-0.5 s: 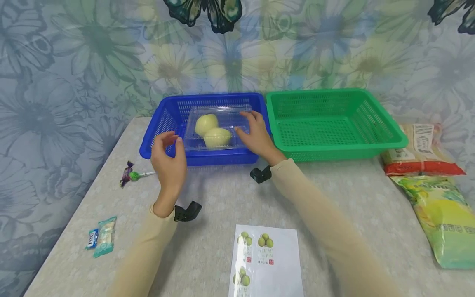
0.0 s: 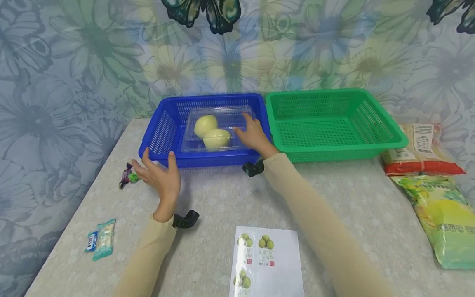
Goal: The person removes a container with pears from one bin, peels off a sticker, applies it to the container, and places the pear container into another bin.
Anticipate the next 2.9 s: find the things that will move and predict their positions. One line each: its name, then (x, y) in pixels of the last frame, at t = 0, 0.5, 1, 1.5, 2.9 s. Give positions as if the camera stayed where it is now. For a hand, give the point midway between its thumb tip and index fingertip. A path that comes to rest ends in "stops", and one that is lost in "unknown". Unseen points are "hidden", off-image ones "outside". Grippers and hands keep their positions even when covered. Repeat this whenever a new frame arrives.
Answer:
right hand: (234, 120) (231, 125) (228, 123) (224, 117) (235, 106)

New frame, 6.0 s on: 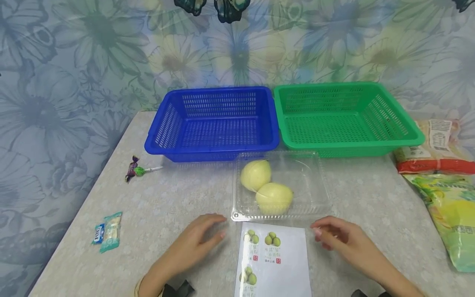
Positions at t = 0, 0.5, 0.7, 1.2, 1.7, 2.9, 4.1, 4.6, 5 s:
pear label sticker: (272, 247) (272, 247) (272, 247) (272, 247) (273, 247) (275, 248) (279, 251) (280, 249) (284, 242)
left hand: (219, 224) (251, 249) (252, 250) (254, 248) (259, 245) (261, 247) (261, 244) stops
right hand: (307, 227) (271, 242) (269, 242) (269, 239) (265, 244) (267, 243) (269, 244) (271, 243) (277, 239)

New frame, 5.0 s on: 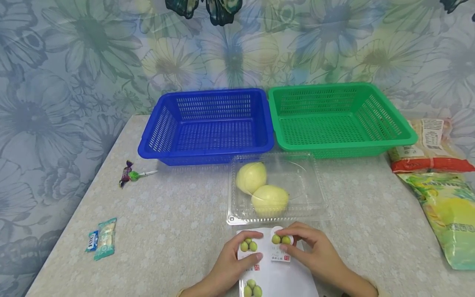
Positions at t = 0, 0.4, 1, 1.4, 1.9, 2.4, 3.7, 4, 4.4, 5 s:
pear label sticker: (281, 245) (287, 237) (295, 232) (299, 225) (286, 178) (277, 175) (275, 177) (272, 179) stops
left hand: (257, 245) (253, 241) (220, 222) (224, 206) (234, 195) (234, 195) unknown
right hand: (274, 241) (280, 233) (288, 229) (294, 221) (281, 175) (270, 171) (267, 177) stops

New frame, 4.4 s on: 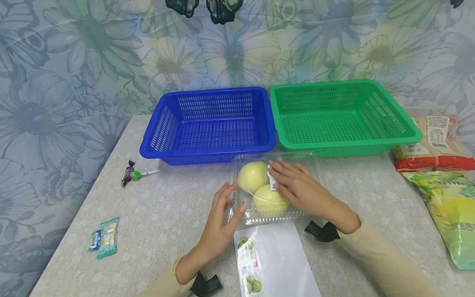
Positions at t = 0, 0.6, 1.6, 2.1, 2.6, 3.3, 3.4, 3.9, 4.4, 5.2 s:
clear plastic container with two pears: (278, 187) (278, 187) (278, 187) (278, 188) (278, 188) (278, 188) (277, 188) (278, 191) (283, 192) (325, 132)
pear label sticker: (272, 179) (272, 179) (277, 173) (278, 177) (278, 177) (278, 177) (278, 177) (278, 179) (285, 179) (328, 118)
right hand: (266, 178) (266, 177) (268, 194) (281, 192) (290, 191) (309, 182) (309, 182) (313, 184) (325, 186) (379, 127)

